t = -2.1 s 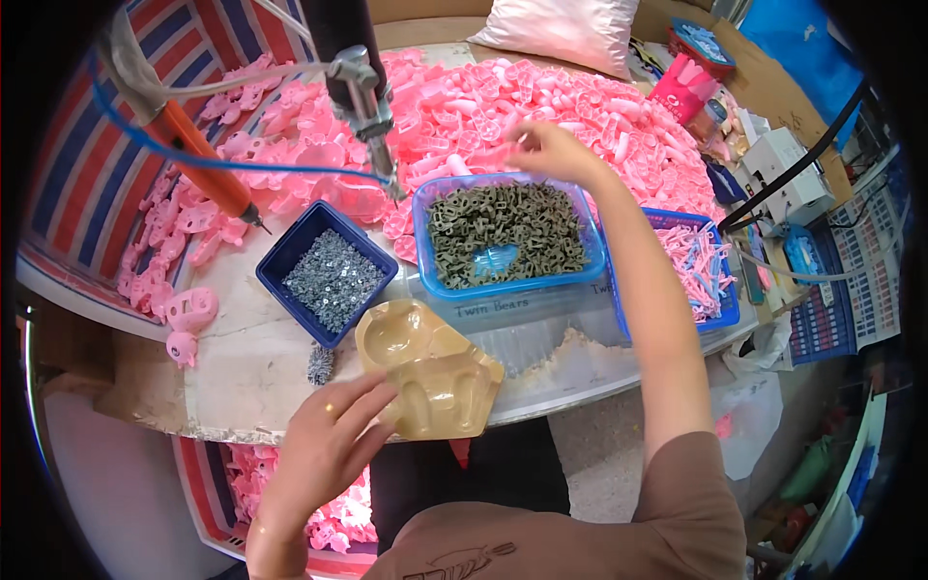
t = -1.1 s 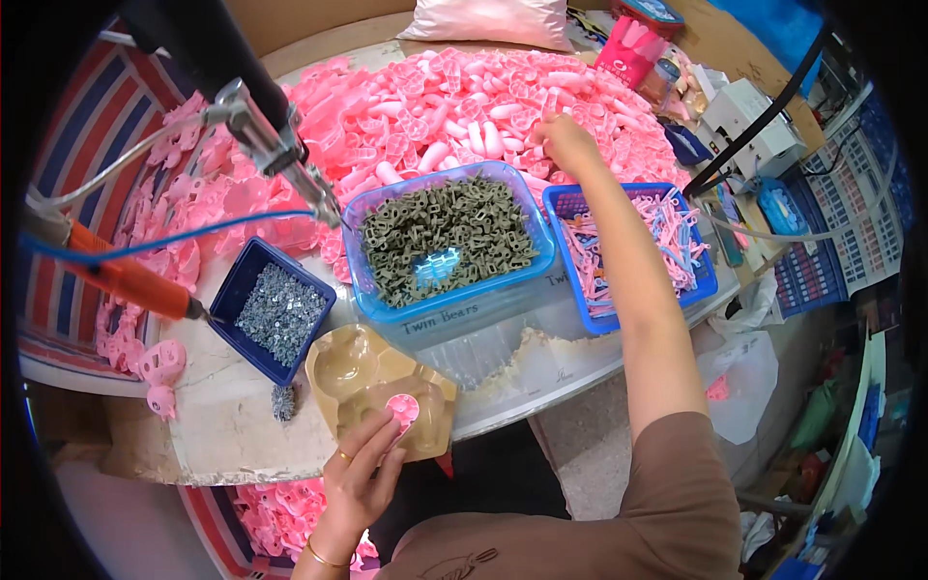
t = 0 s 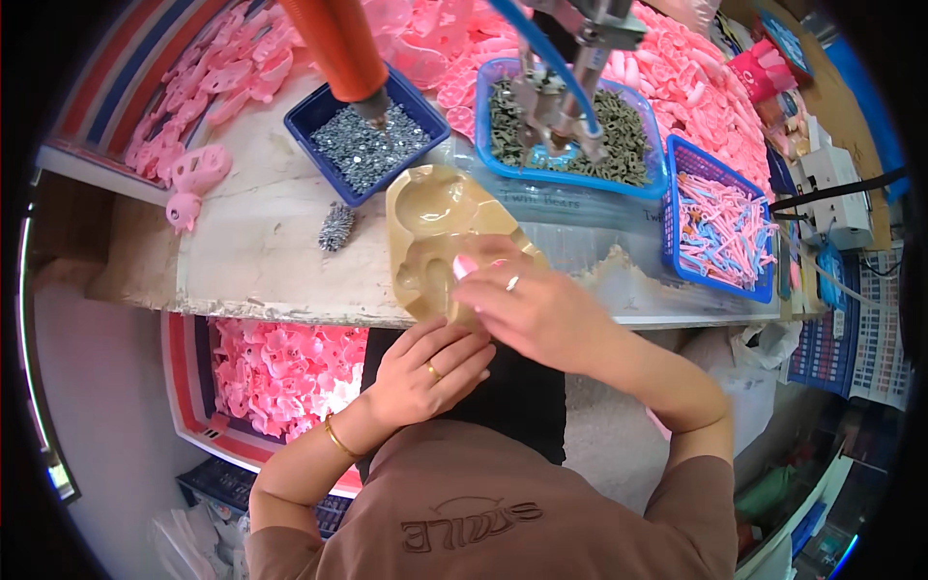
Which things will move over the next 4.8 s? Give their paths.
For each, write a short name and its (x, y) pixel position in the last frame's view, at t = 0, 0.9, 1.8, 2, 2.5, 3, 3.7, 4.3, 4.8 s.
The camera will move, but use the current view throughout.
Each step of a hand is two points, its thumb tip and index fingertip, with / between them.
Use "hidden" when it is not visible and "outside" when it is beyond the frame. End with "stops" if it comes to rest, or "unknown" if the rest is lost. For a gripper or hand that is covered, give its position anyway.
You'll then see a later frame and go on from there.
pink plastic toy leg: (467, 268) (430, 292) stops
pink toy body shell: hidden hidden (606, 193) (514, 260) (457, 247) (465, 246) (457, 245) stops
left hand: (473, 362)/(487, 339) (298, 180)/(307, 173) (391, 315)/(395, 297) (432, 346)/(444, 327) (454, 341)/(467, 323) (490, 297)/(491, 242) (477, 298)/(482, 244) unknown
right hand: (484, 314)/(464, 290) (481, 62)/(459, 54) (660, 206)/(653, 180) (571, 295)/(565, 241) (519, 300)/(519, 239) (512, 295)/(510, 241) (573, 100)/(574, 77) (589, 138)/(582, 120) (599, 154)/(595, 133)

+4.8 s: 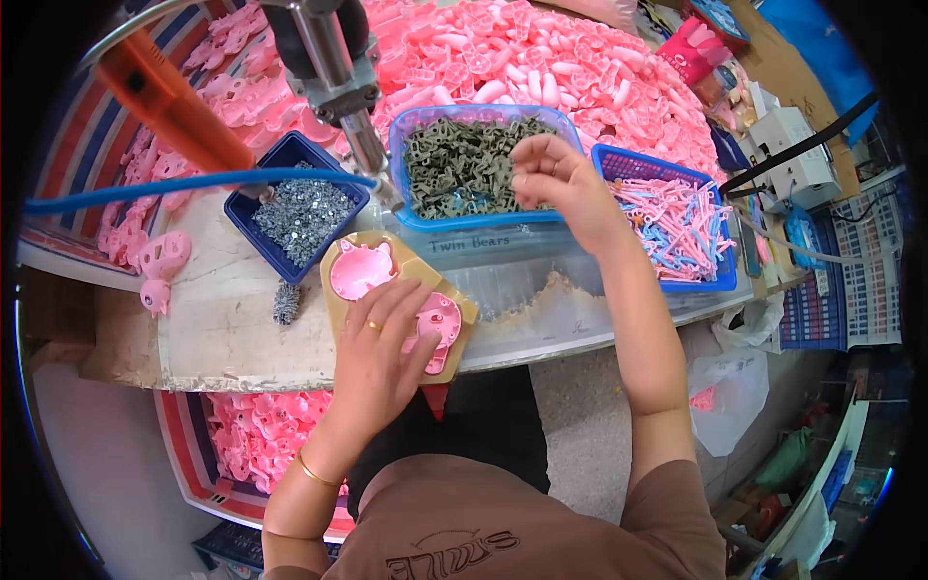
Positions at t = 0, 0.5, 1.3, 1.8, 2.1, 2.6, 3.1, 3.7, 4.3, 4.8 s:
small gray connector: (519, 171) (436, 306) (436, 311) (429, 324) (425, 329) (391, 319) (378, 313) hidden hidden (387, 321)
thin pink plastic rod: hidden hidden (537, 274) (436, 342) (439, 330) (409, 319) (411, 318) (413, 317) (401, 323) (401, 323)
orange electric screwdriver: (167, 101) (167, 101) (167, 101) (167, 101) (167, 101) (167, 101) (167, 101) (167, 101) (167, 101) (266, 106)
left hand: (430, 340)/(424, 289) (424, 299)/(434, 290) (416, 295)/(427, 293) (422, 304)/(429, 306) (415, 306)/(429, 303) (328, 289)/(338, 273) (375, 349)/(371, 326) (390, 362)/(385, 326) (389, 357)/(380, 323) (329, 232)/(328, 219)
right hand: (515, 185)/(510, 164) (599, 204)/(600, 196) (541, 265)/(527, 259) (457, 331)/(463, 308) (454, 333)/(448, 310) (416, 328)/(410, 313) (408, 326)/(408, 319) (442, 323)/(446, 312) (390, 299)/(401, 272) (171, 85)/(215, 4)

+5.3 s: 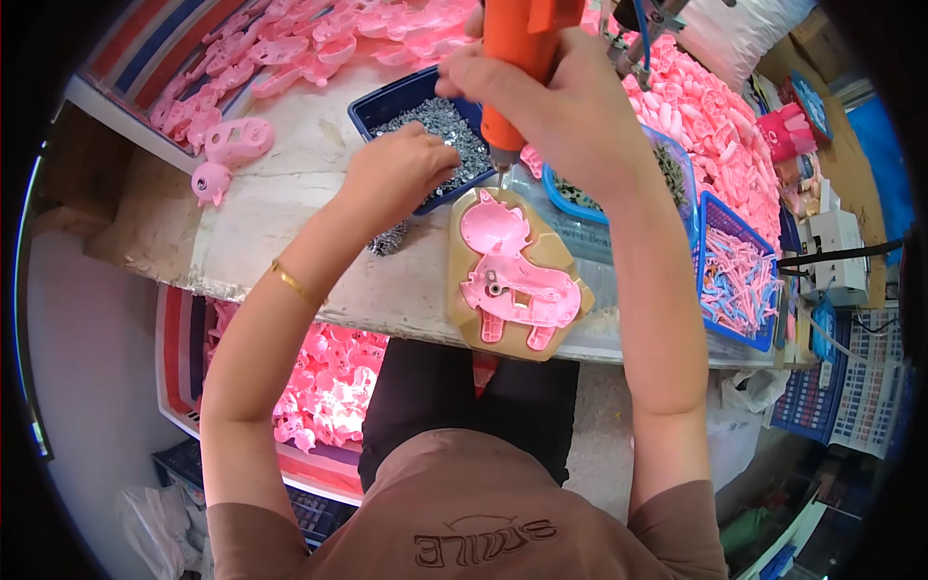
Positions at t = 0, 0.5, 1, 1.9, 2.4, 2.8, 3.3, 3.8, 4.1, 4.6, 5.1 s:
orange electric screwdriver: (519, 58) (600, 108) (626, 128) (642, 163) (568, 118) (306, 8) stops
black pneumatic screwdriver with blue hose: (645, 36) (645, 36) (645, 36) (645, 36) (641, 86) (635, 124) (626, 166) (593, 176) (635, 131) (634, 141) (596, 161)
left hand: (447, 176)/(444, 170) (513, 271)/(516, 259) (526, 296)/(528, 287) (511, 319)/(531, 293) (504, 319)/(521, 289) (502, 327)/(517, 290) (500, 330)/(509, 289) (501, 329)/(516, 286) (491, 338)/(490, 311) (519, 295)/(508, 256) (473, 275)/(477, 266)
right hand: (460, 61)/(489, 39) (532, 166)/(517, 115) (562, 211)/(556, 150) (568, 231)/(579, 206) (575, 179)/(572, 129) unknown

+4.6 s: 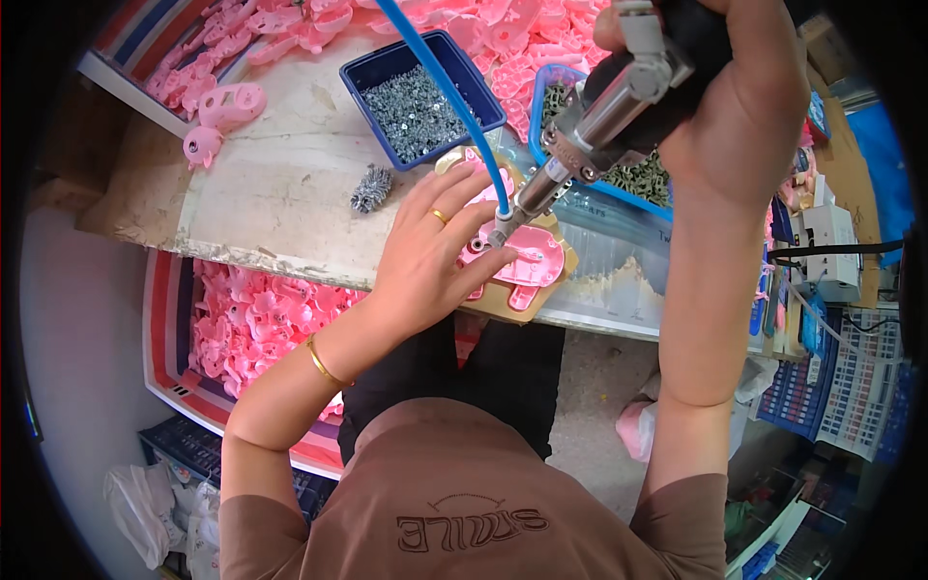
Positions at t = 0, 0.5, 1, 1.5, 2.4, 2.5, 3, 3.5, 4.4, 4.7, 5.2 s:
black pneumatic screwdriver with blue hose: (621, 101) (583, 123) (640, 113) (653, 80) outside stops
pink plastic toy leg: hidden hidden hidden hidden (704, 120) (715, 121) (607, 247) (497, 256) (491, 260) (530, 271) (519, 294)
pink plastic toy leg: hidden hidden hidden hidden hidden hidden hidden (731, 158) (537, 264) (544, 257) (459, 280)
left hand: (503, 255)/(492, 214) (457, 234)/(461, 225) (411, 209)/(415, 196) (399, 220)/(401, 199) (262, 341)/(265, 284) (343, 325)/(350, 282) (571, 283)/(615, 255) (468, 304)/(504, 281) (471, 310)/(491, 286) (499, 325)/(511, 305) (457, 308)/(469, 294)
right hand: outside outside outside outside (692, 144)/(688, 126) (697, 140)/(696, 126) (609, 211)/(598, 235) (716, 159)/(725, 157) (550, 254)/(547, 235) (549, 254)/(546, 236) (526, 197)/(522, 181)

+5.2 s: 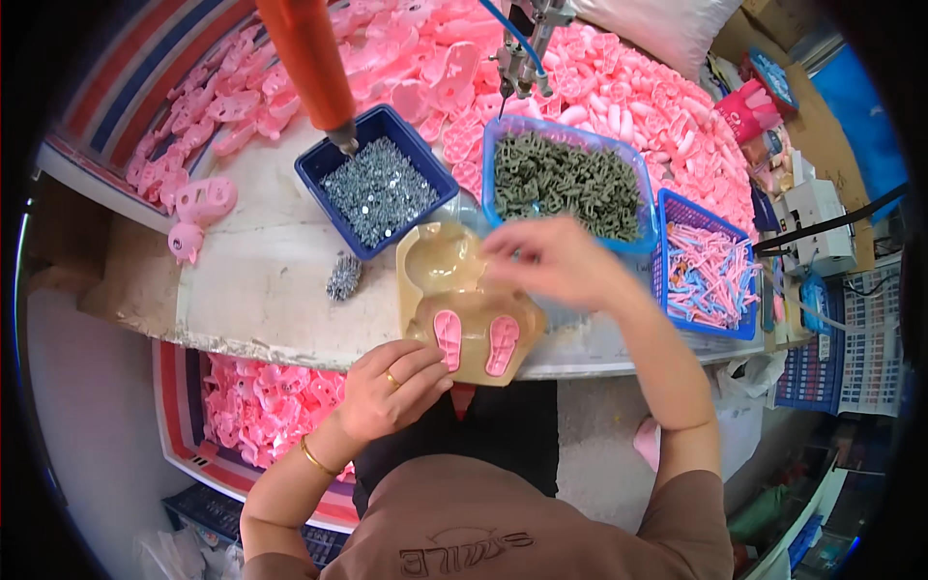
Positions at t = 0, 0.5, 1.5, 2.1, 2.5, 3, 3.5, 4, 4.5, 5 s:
pink toy body shell: hidden (457, 56) (467, 301) stops
small gray connector: hidden hidden hidden hidden hidden hidden (566, 215) (493, 311) (501, 319) (488, 317)
left hand: (442, 377)/(450, 365) (462, 366)/(465, 355) (441, 385)/(454, 366) (446, 382)/(460, 362) (471, 356)/(484, 328) (474, 353)/(482, 328) (491, 332)/(492, 298) (474, 304)/(479, 299) (484, 313)/(491, 307) (470, 296)/(478, 294)
right hand: (492, 262)/(487, 245) (471, 66)/(465, 48) (512, 356)/(521, 290) (511, 348)/(518, 289) (507, 352)/(513, 294) (573, 181)/(573, 165) (564, 236)/(562, 196) (650, 257)/(649, 244) (657, 265)/(660, 257) (667, 240)/(662, 236)

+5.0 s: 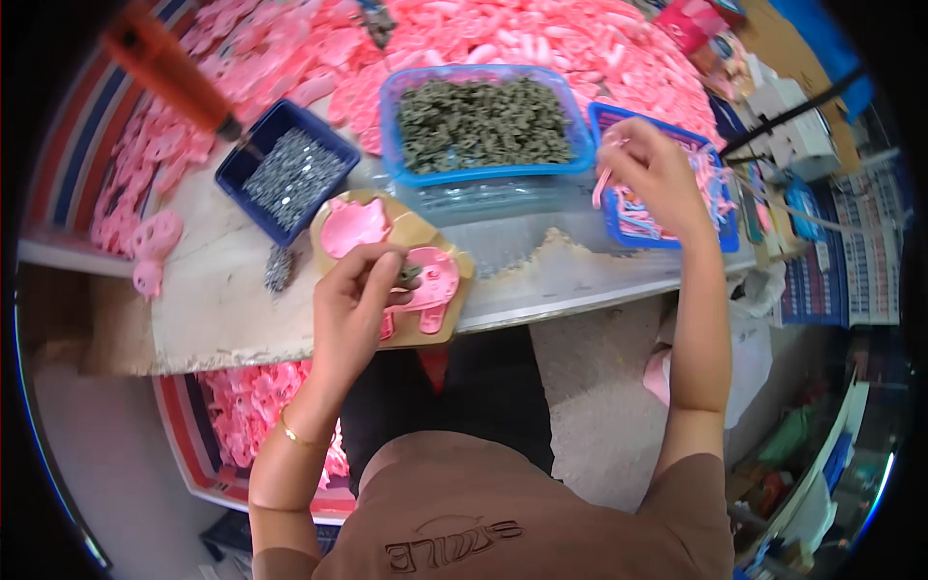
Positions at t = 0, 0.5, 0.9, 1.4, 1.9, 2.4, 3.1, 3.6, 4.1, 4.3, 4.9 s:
orange electric screwdriver: (167, 72) (167, 72) (167, 72) (167, 72) (167, 72) (167, 72) (167, 72) (167, 72) (235, 92) (261, 81) (319, 91)
small gray connector: (409, 275) (412, 291) (409, 299) (377, 284) (376, 285) hidden hidden (372, 284) stops
thin pink plastic rod: (603, 180) (426, 301) (426, 292) (395, 284) hidden hidden (407, 275) stops
left hand: (387, 259)/(400, 255) (402, 265)/(413, 276) (403, 277)/(418, 281) (321, 269)/(327, 253) (376, 318)/(373, 294) (379, 317)/(374, 293) (381, 317)/(377, 292) (324, 263)/(320, 247) (318, 206)/(307, 199) (308, 193)/(305, 191) (389, 257)/(376, 240)
right hand: (602, 154)/(597, 151) (432, 293)/(433, 258) (427, 307)/(432, 288) (401, 292)/(401, 278) (403, 283)/(405, 276) (406, 278)/(393, 266) (439, 279)/(447, 272) (187, 149)/(196, 97) (170, 105)/(190, 53) (205, 103)/(232, 62) (237, 188)/(253, 146)

